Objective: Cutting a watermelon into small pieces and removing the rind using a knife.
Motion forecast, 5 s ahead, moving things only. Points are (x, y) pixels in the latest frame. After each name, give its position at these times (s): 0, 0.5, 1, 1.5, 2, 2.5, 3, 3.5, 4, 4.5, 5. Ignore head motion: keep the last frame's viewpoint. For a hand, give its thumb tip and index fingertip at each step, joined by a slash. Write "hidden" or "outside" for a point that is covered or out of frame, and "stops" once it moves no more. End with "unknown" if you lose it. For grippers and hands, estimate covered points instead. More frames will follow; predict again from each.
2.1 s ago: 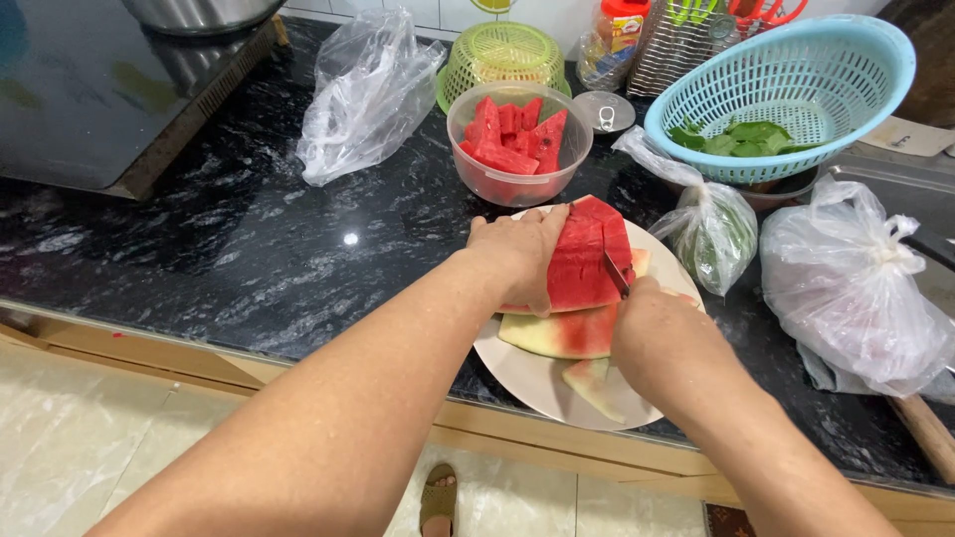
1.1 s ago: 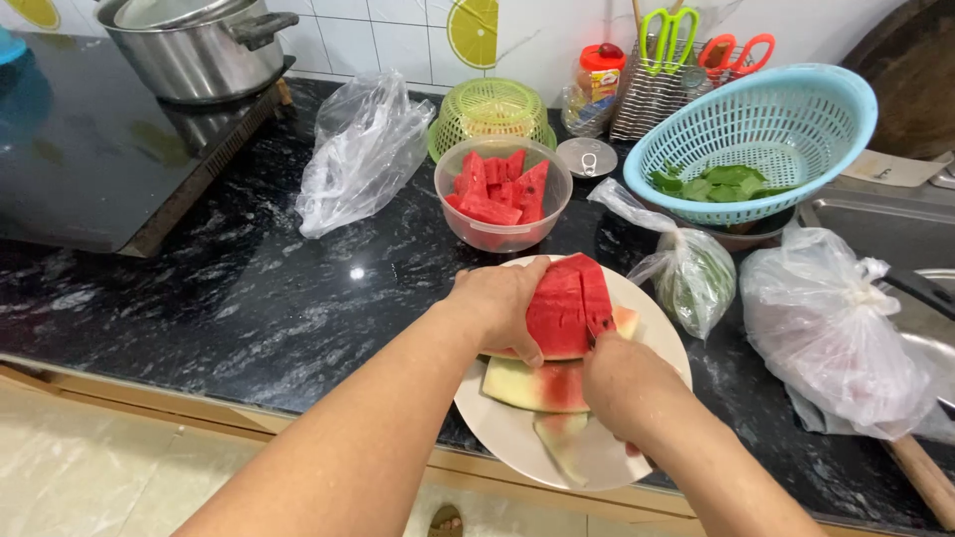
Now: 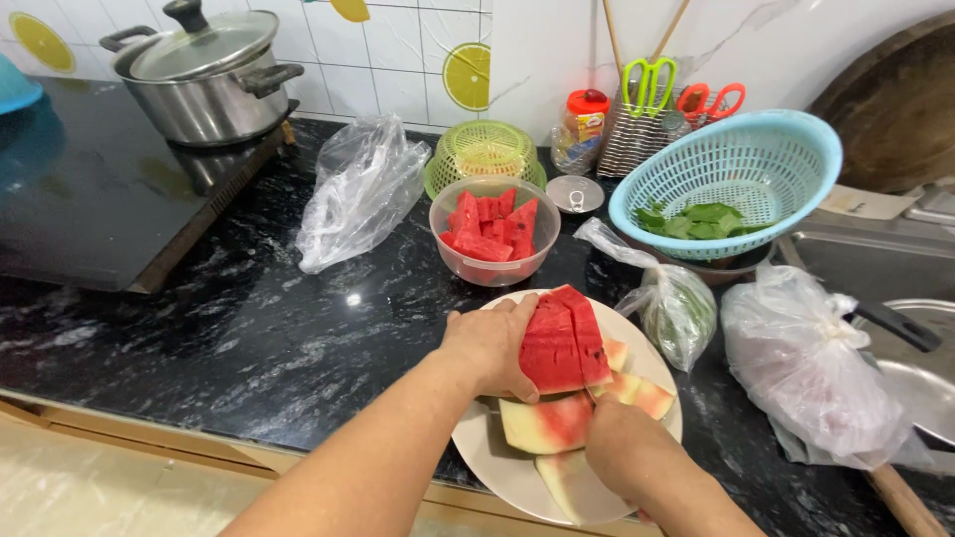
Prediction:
wooden-handled knife: (591, 397) (605, 393) (602, 374) (617, 412) (576, 347) (575, 347) (571, 350) (569, 394) (573, 406) (579, 399) (563, 403)
large watermelon wedge: (549, 349) (540, 350) (529, 349) (533, 349) (519, 357) (522, 359) (510, 371) (515, 362) (531, 357) (526, 356) (489, 359)
left hand: (528, 410)/(530, 293) (527, 407)/(540, 291) (533, 396)/(557, 299) (529, 382)/(553, 290) (543, 377)/(540, 301) (533, 360)/(538, 307) (530, 361)/(535, 305) (526, 358)/(538, 298) (532, 382)/(532, 299) (540, 387)/(524, 292) (513, 368)/(492, 299)
right hand: (613, 426)/(611, 430) (601, 395)/(604, 436) (606, 372)/(600, 415) (640, 436)/(630, 472) (588, 376)/(586, 413) (584, 370)/(590, 414) (573, 363)/(585, 418) (570, 399)/(581, 458) (582, 420)/(596, 455) (588, 404)/(594, 452) (574, 414)/(587, 465)

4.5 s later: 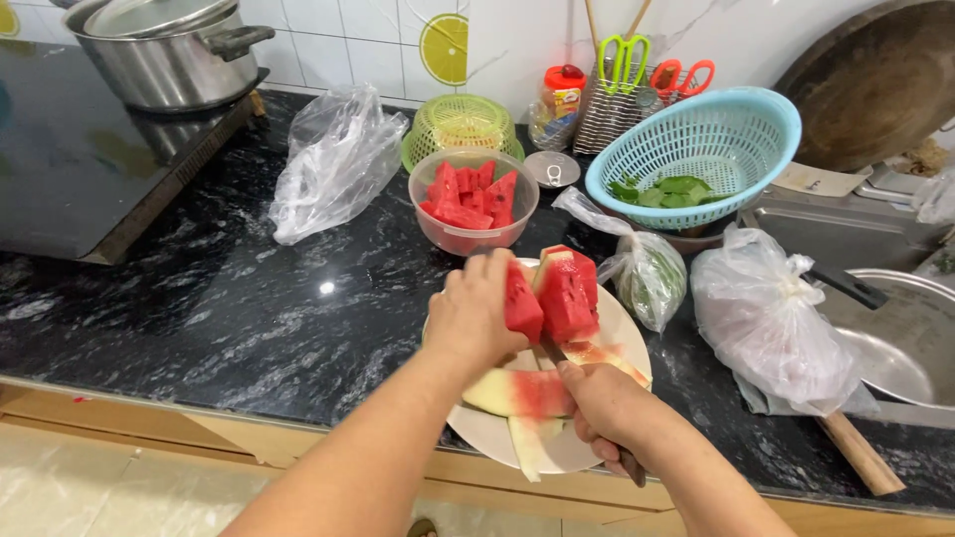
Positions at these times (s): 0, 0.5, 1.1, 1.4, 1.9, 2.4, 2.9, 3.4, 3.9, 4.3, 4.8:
wooden-handled knife: (558, 358) (543, 361) (549, 372) (592, 359) (636, 329) (620, 322) (650, 277) (689, 219) (666, 339) (624, 331) (571, 253)
large watermelon wedge: (507, 306) (470, 315) (454, 326) (465, 323) (348, 326) stops
watermelon slice with dark seeds: (586, 288) (586, 288) (586, 288) (586, 288) (586, 288) (572, 313) (588, 251) (535, 217) (500, 231) (486, 253) (488, 257)
left hand: (521, 347)/(504, 254) (494, 330)/(472, 265) (484, 347)/(461, 283) (513, 340)/(485, 249) (587, 239)/(546, 230) (585, 267)/(564, 247) (574, 221)/(557, 196) (503, 180)/(517, 183) (473, 192)/(484, 191) (459, 215)/(473, 216) (453, 222)/(465, 227)
right hand: (567, 362)/(572, 407) (554, 370)/(566, 419) (553, 388)/(571, 401) (611, 410)/(599, 416) (616, 337)/(606, 355) (599, 339)/(577, 343) (630, 281)/(609, 302) (657, 236)/(646, 214) (646, 344)/(639, 346) (601, 339)/(596, 334) (578, 288)/(568, 255)

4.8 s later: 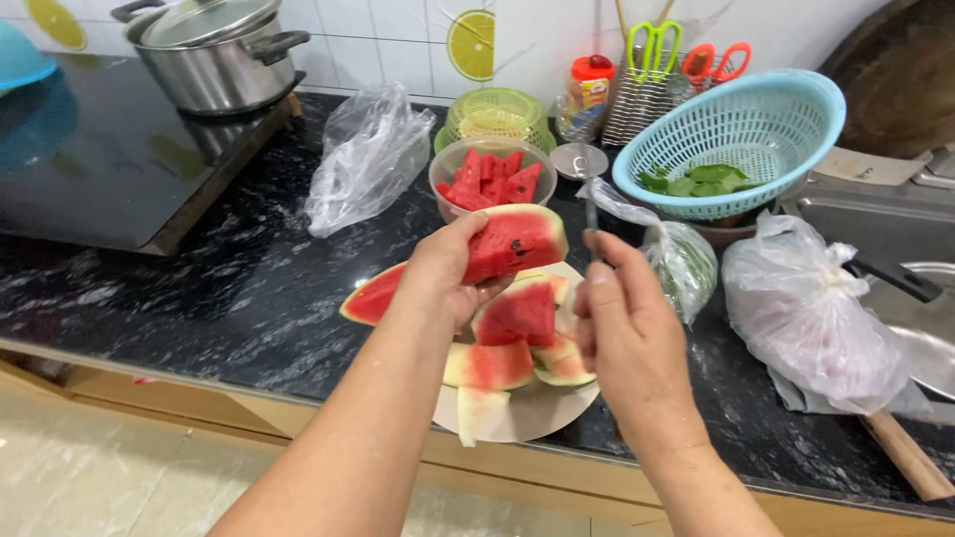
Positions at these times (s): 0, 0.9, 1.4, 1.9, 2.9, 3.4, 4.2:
wooden-handled knife: (592, 239) (537, 238) (525, 253) (538, 251) (522, 232) (498, 218) (581, 314)
watermelon slice with dark seeds: (512, 243) (508, 237) (493, 257) (512, 257) (497, 264) stops
left hand: (480, 213)/(492, 219) (471, 206)/(487, 212) (459, 223)/(474, 227) (476, 224)/(486, 228) (469, 210)/(493, 216) (470, 209)/(502, 213) (483, 199)/(515, 199)
right hand: (599, 272)/(590, 241) (547, 274)/(553, 211) (537, 286)/(538, 217) (552, 288)/(558, 225) (556, 292)/(542, 227) (558, 295)/(538, 230) (559, 279)/(538, 219)

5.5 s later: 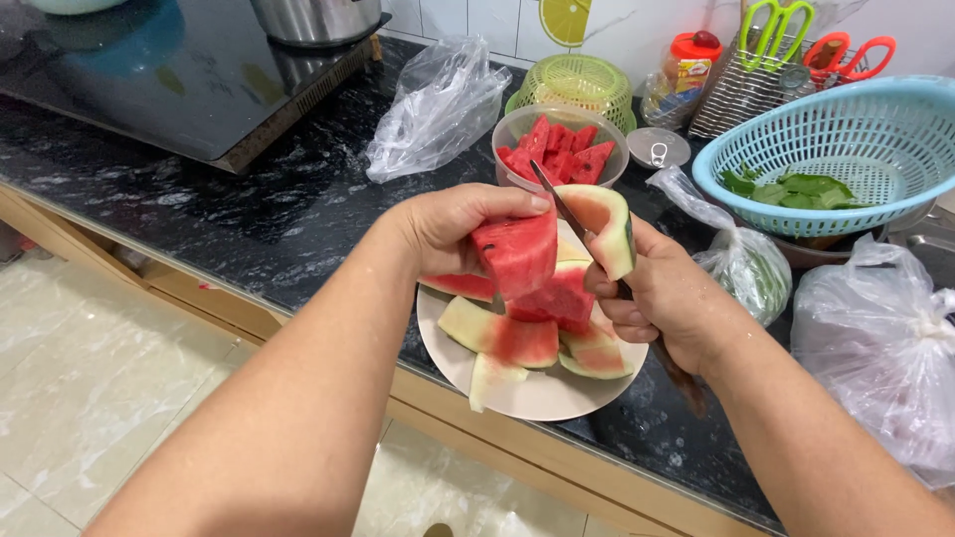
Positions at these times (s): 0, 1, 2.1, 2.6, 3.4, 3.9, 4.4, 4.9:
wooden-handled knife: (594, 251) (656, 295) (635, 261) (617, 320) (652, 349) (651, 341) (647, 347) (660, 324)
watermelon slice with dark seeds: (518, 251) (562, 150) (594, 163) stops
triangular watermelon slice: (555, 298) (555, 298) (555, 298) (555, 298) (579, 316) (552, 309) (567, 292) (591, 213)
curved green rind strip: (604, 221) (568, 327) stops
left hand: (544, 198)/(558, 219) (567, 115)/(567, 99) (487, 192)/(468, 192) (496, 267)/(458, 195) (600, 321)/(569, 287) (586, 318)/(569, 280) (563, 285)/(570, 251) (563, 209)/(551, 198)
right hand: (591, 251)/(579, 234) (670, 312)/(653, 309) (634, 272)/(622, 273) (617, 325)/(599, 340) (646, 327)/(624, 337) (648, 329)/(625, 337) (652, 319)/(619, 323) (675, 280)/(642, 293)

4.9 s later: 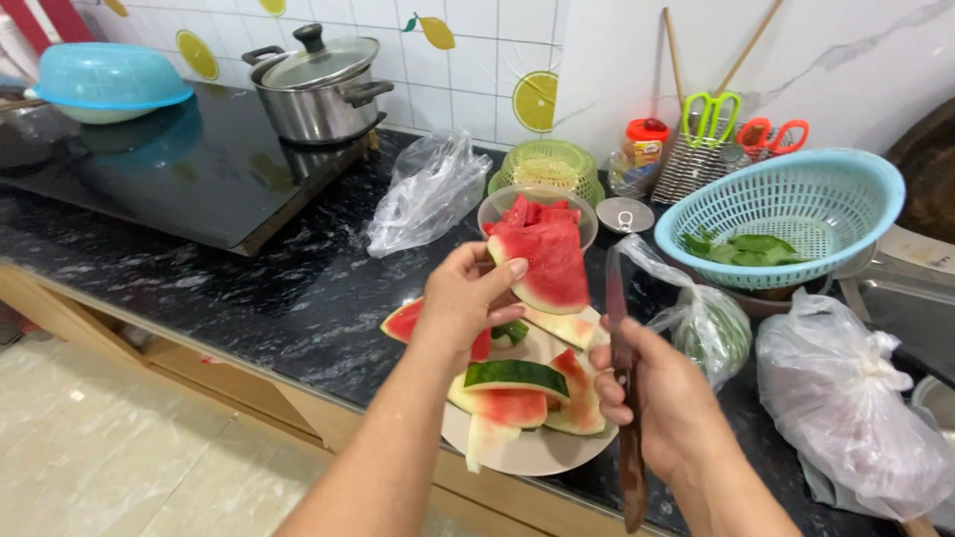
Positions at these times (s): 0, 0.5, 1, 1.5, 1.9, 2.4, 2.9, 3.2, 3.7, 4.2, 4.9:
wooden-handled knife: (622, 365) (616, 309) (587, 296) (599, 305) (593, 293) (549, 264) (565, 275) (570, 291) (575, 298) (585, 309) (576, 331)
triangular watermelon slice: (543, 268) (531, 243) (521, 257) (519, 240) (512, 242) (514, 255) (524, 255) (526, 258) (521, 262) (525, 263) (499, 291)
left hand: (522, 266)/(513, 256) (493, 260)/(496, 245) (467, 219)/(499, 217) (478, 230)/(508, 224) (478, 224)/(512, 224) (498, 221)/(517, 228) (513, 217)/(527, 225) (519, 218)/(531, 229) (521, 215)/(542, 229) (529, 218)/(550, 234) (524, 255)/(530, 269)
right hand: (630, 323)/(603, 338) (620, 252)/(597, 273) (576, 253)/(565, 218) (581, 262)/(570, 213) (575, 262)/(564, 213) (556, 290)/(560, 227) (565, 297)/(570, 235) (572, 296)/(572, 240) (573, 293)/(566, 242) (574, 287)/(564, 240) (575, 296)/(585, 328)

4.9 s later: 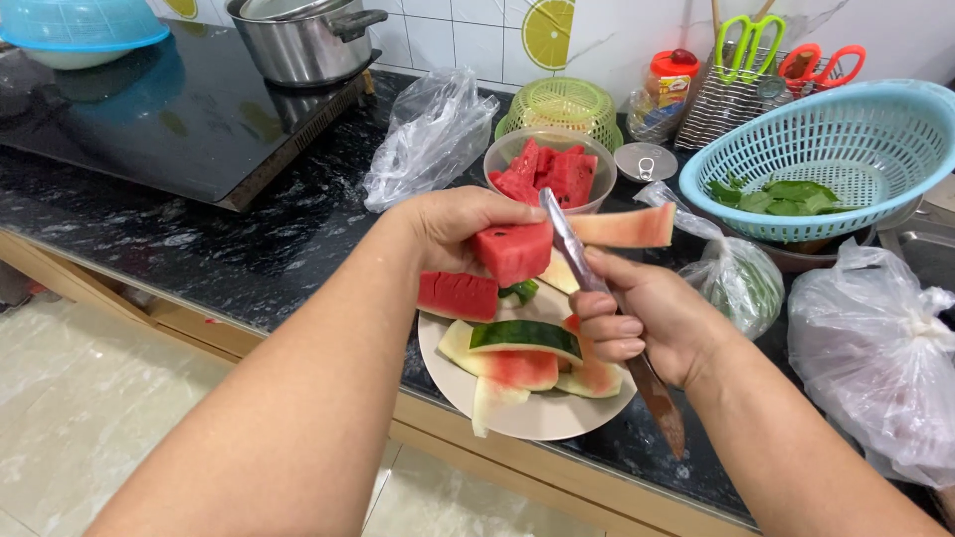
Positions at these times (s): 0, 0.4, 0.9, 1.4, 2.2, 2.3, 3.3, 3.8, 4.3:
wooden-handled knife: (594, 291) (592, 334) (614, 326) (607, 315) (607, 369) (608, 370) (562, 302) (548, 301) (544, 313)
large watermelon wedge: (454, 294) (454, 294) (454, 294) (454, 294) (458, 285) (461, 285) (506, 294) stops
triangular watermelon slice: (515, 248) (503, 206) (519, 170) (526, 165) stops
thin pink and green rind strip: (624, 227) (588, 264) (555, 282) stops
left hand: (541, 209)/(546, 225) (529, 193)/(523, 201) (483, 184)/(486, 166) (460, 204)/(433, 205) (453, 251)/(437, 271) (459, 254)/(439, 275) (503, 308)/(479, 290) (518, 337)/(475, 281) (517, 343)/(472, 276)
right hand: (593, 254)/(604, 288) (582, 300)/(570, 329) (598, 296)/(574, 329) (589, 308)/(569, 312) (595, 328)/(570, 339) (590, 337)/(570, 338) (560, 312)/(563, 325) (555, 324)/(563, 329) (563, 340)/(561, 358)

